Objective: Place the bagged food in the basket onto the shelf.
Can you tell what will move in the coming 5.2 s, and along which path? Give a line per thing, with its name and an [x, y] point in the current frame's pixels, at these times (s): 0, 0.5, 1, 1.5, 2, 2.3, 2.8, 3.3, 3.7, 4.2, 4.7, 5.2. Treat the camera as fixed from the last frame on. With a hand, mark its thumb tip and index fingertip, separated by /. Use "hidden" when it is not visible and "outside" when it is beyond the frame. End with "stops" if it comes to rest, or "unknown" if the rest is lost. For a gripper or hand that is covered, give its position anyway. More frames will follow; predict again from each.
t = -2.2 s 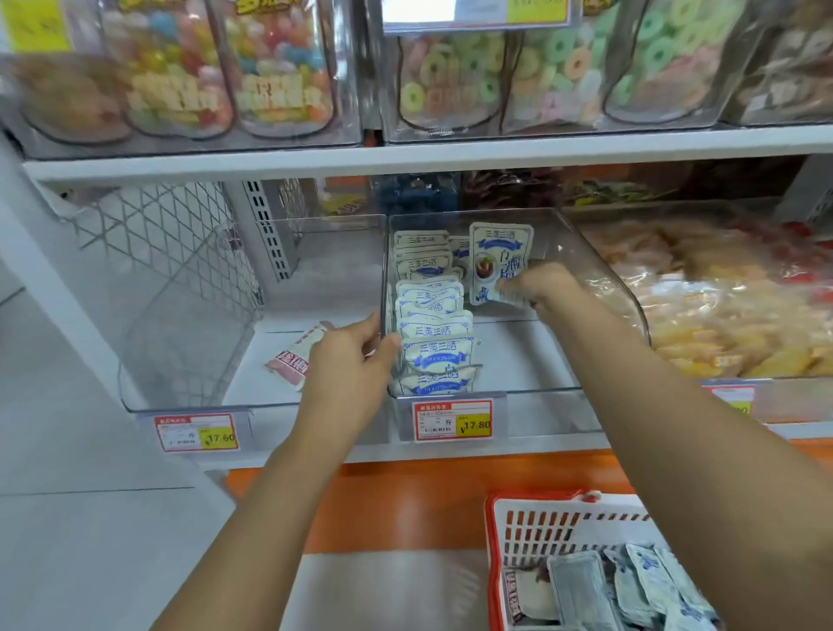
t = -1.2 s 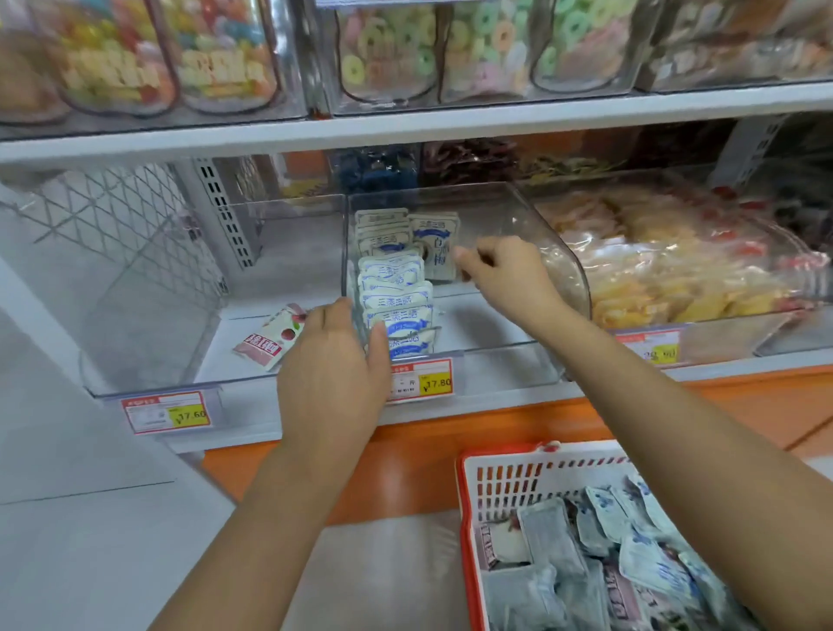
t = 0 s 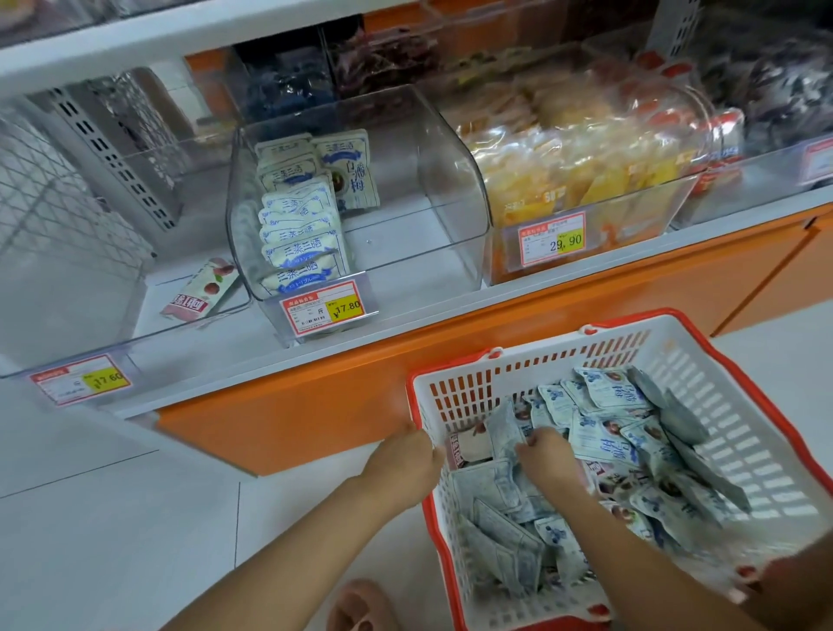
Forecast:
white and blue plum snack packet: [506, 436] [454, 379] [403, 298] [388, 143] [356, 167] [351, 178] stops
white and blue plum snack packet: hidden hidden hidden hidden hidden hidden [554, 405] [554, 405] [554, 405] [544, 412] [472, 363] [410, 314]
left hand: [438, 443]/[432, 454] [430, 352]/[470, 389] [395, 298]/[405, 291] [236, 240]/[196, 212] [229, 248]/[228, 210] [231, 248]/[225, 209] [244, 248]/[216, 201] [441, 407]/[430, 431] [427, 441]/[429, 454] [420, 441]/[421, 459] [473, 394]/[463, 413] [404, 306]/[414, 291]
right hand: [525, 450]/[534, 458] [480, 396]/[486, 392] [427, 331]/[430, 282] [379, 172]/[389, 160] [355, 183]/[375, 181] [358, 202]/[374, 202] [372, 156]/[373, 174] [520, 352]/[541, 372] [576, 429]/[557, 402] [570, 412]/[569, 420] [514, 373]/[514, 373] [478, 308]/[463, 297]

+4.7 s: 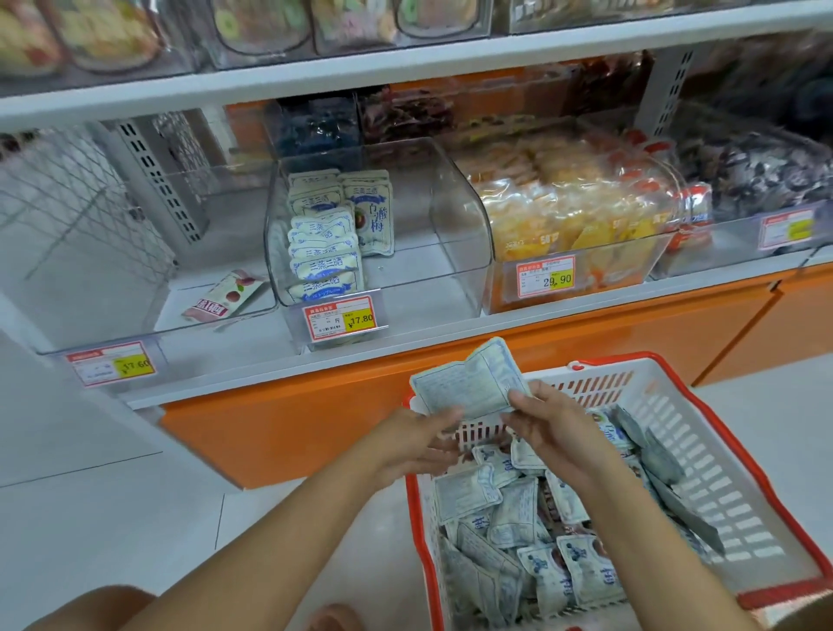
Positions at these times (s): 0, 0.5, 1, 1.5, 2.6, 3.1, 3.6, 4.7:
white and blue plum snack packet: [469, 381] [421, 327] [397, 192] [384, 222] [373, 224] stops
white and blue plum snack packet: [466, 492] [466, 492] [466, 492] [466, 492] [466, 492] [466, 492] [466, 493] [393, 205]
left hand: [468, 409]/[456, 429] [416, 319]/[425, 307] [291, 231]/[270, 202] [267, 253]/[262, 216] [426, 394]/[426, 405] [395, 461]/[421, 435] [394, 457]/[422, 437] [275, 259]/[265, 223]
right hand: [506, 391]/[506, 391] [479, 325]/[468, 314] [388, 219]/[394, 200] [386, 234]/[397, 226] [450, 379]/[465, 382] [494, 499]/[474, 451] [481, 502]/[478, 490] [383, 223]/[398, 223]

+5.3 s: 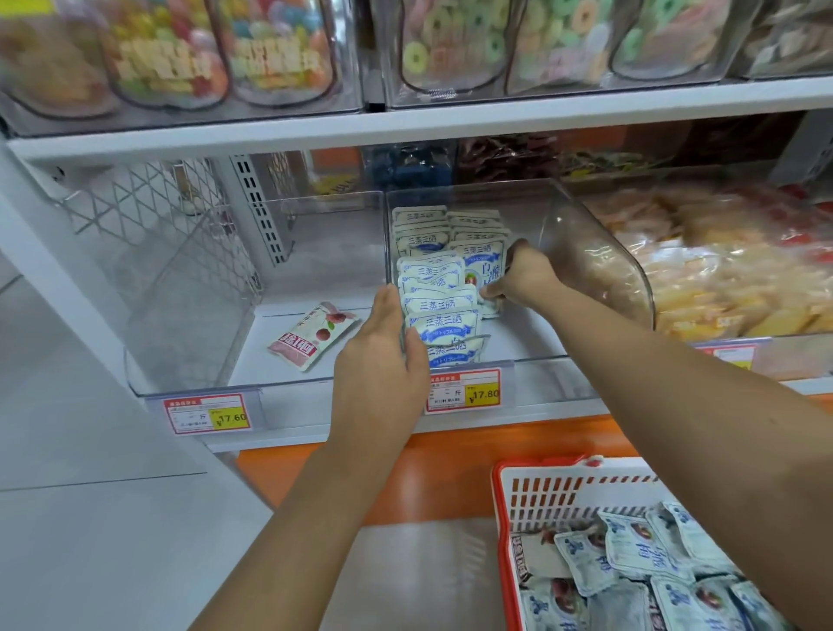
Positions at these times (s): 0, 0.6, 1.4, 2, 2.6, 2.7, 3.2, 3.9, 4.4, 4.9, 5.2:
white and blue plum snack packet: [618, 609] [618, 609] [616, 619] [563, 483] [559, 381] [565, 304] [494, 280] [494, 304] stops
white and blue plum snack packet: [640, 546] [640, 546] [640, 546] [640, 546] [640, 546] [640, 546] [640, 546] [640, 546] [640, 546] [640, 546] [613, 573]
left hand: [409, 326]/[391, 280] [524, 386]/[502, 420] [519, 570]/[513, 590] [602, 497]/[585, 535] [537, 358]/[527, 346] [487, 312]/[477, 301] [384, 317]/[369, 283] [411, 337]/[394, 294] [536, 528]/[521, 549] [504, 552]/[511, 579] [511, 553]/[506, 576]
right hand: [480, 295]/[509, 265] [561, 333]/[591, 357] [602, 613]/[651, 611] [556, 518]/[571, 506] [569, 400]/[557, 375] [565, 330]/[564, 314] [496, 298]/[505, 292] [524, 275]/[527, 276] [591, 492]/[605, 516] [627, 576]/[646, 523] [625, 580]/[602, 548]

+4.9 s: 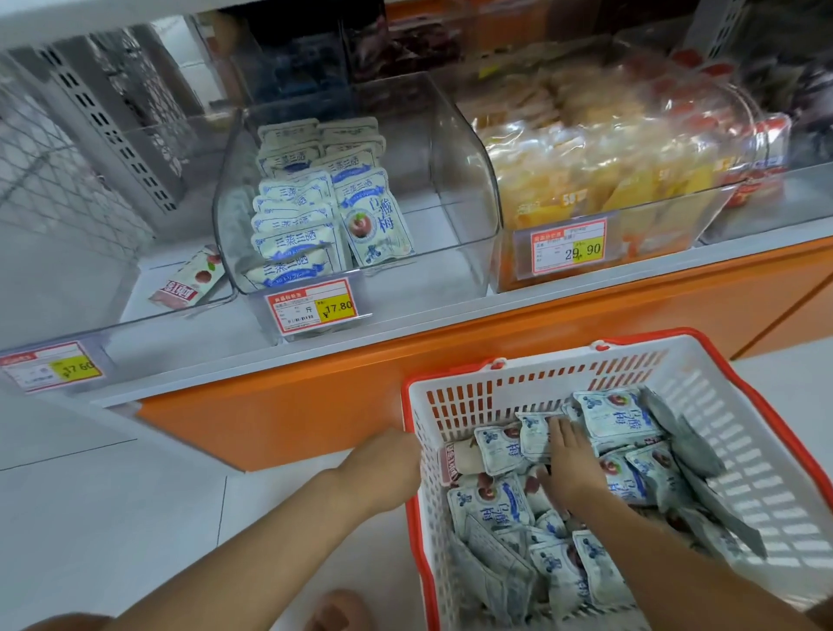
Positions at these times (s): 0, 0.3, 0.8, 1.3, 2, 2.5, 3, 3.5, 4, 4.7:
white and blue plum snack packet: [538, 435] [522, 460] [460, 388] [380, 289] [377, 221] [369, 220] [364, 207] stops
left hand: [404, 455]/[404, 477] [409, 455]/[405, 475] [446, 383]/[455, 389] [366, 303]/[369, 288] [240, 245]/[205, 189] [251, 244]/[214, 186] [251, 242]/[211, 180] [275, 259]/[264, 203] [410, 430]/[414, 441] [414, 446]/[418, 460]
right hand: [541, 461]/[559, 413] [537, 465]/[519, 441] [464, 397]/[448, 356] [396, 302]/[390, 282] [366, 243]/[391, 232] [372, 256]/[383, 225] [366, 251]/[383, 193] [365, 192]/[393, 174] [493, 403]/[521, 422] [523, 444]/[521, 442]

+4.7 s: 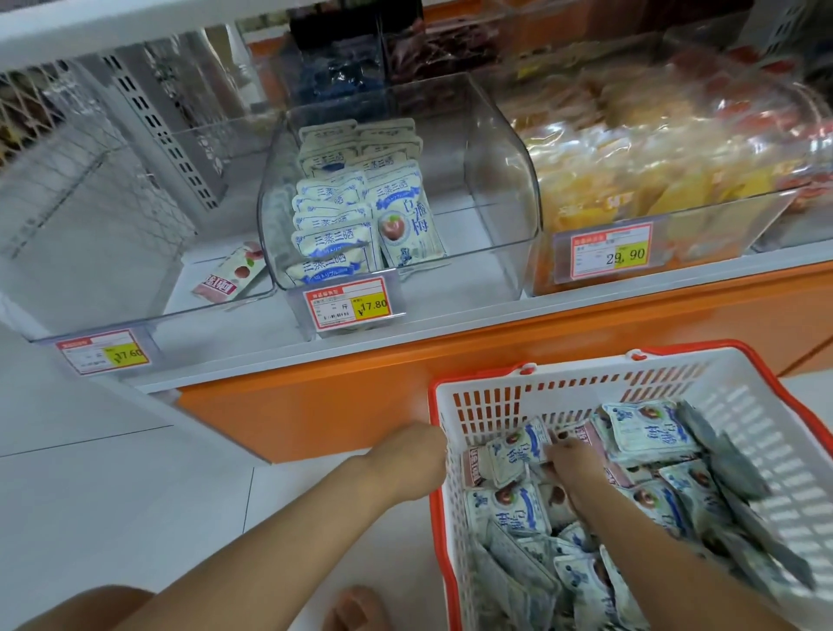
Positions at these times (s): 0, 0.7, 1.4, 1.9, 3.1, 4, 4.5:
white and blue plum snack packet: [523, 446] [466, 222] [417, 242] [417, 271] [417, 271] [417, 271] hidden
white and blue plum snack packet: [508, 510] [508, 510] [508, 510] [508, 510] [503, 481] [403, 175] [421, 271]
left hand: [440, 448]/[444, 462] [344, 284]/[352, 250] [346, 295]/[348, 249] [387, 335]/[400, 328] [447, 467]/[447, 479] [332, 294]/[344, 264] [334, 287]/[345, 262]
right hand: [551, 453]/[548, 451] [553, 185]/[553, 190] [436, 191]/[439, 199] [411, 196]/[428, 203] [524, 475]/[543, 483] [416, 125]/[438, 116] [403, 226]/[411, 216]

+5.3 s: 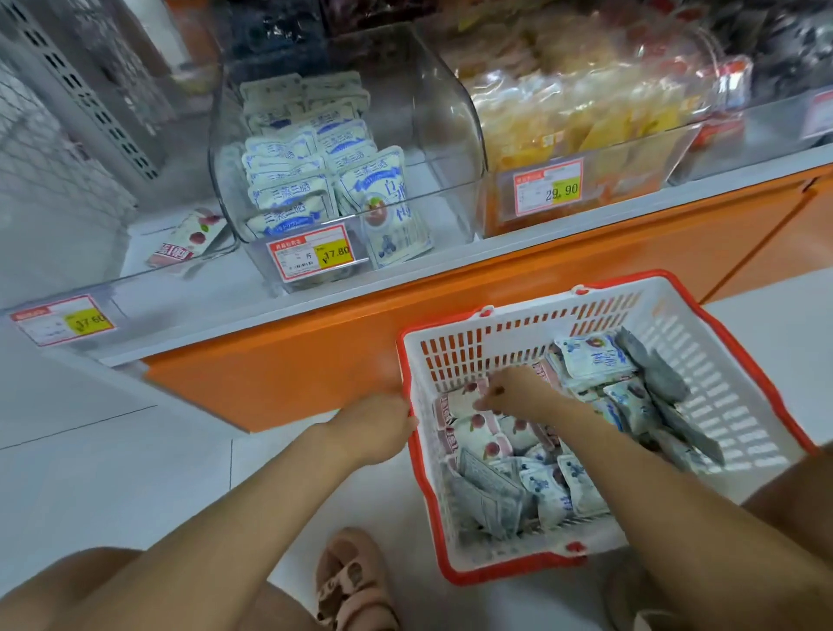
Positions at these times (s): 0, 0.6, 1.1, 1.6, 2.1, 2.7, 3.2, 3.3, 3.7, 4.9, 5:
white and blue plum snack packet: [492, 479] [479, 436] [407, 279] [400, 131] [388, 177] [372, 180] [378, 197] [379, 202] [375, 203] [367, 193] [367, 193]
left hand: [417, 410]/[418, 412] [430, 412]/[434, 393] [420, 276]/[436, 284] [341, 196]/[342, 175] [319, 205]/[321, 172] [319, 200]/[319, 166] [274, 114]/[285, 95] [283, 109]/[298, 101] [328, 120]/[333, 111] [375, 116]/[348, 86] [374, 148]/[346, 97]
right hand: [475, 405]/[499, 415] [474, 433]/[491, 424] [435, 280]/[431, 249] [411, 134]/[420, 94] [433, 190]/[434, 186] [376, 224]/[372, 222] [377, 236]/[403, 212] [380, 239]/[411, 216] [378, 239]/[410, 223] [359, 231]/[377, 175] [358, 231]/[378, 170]

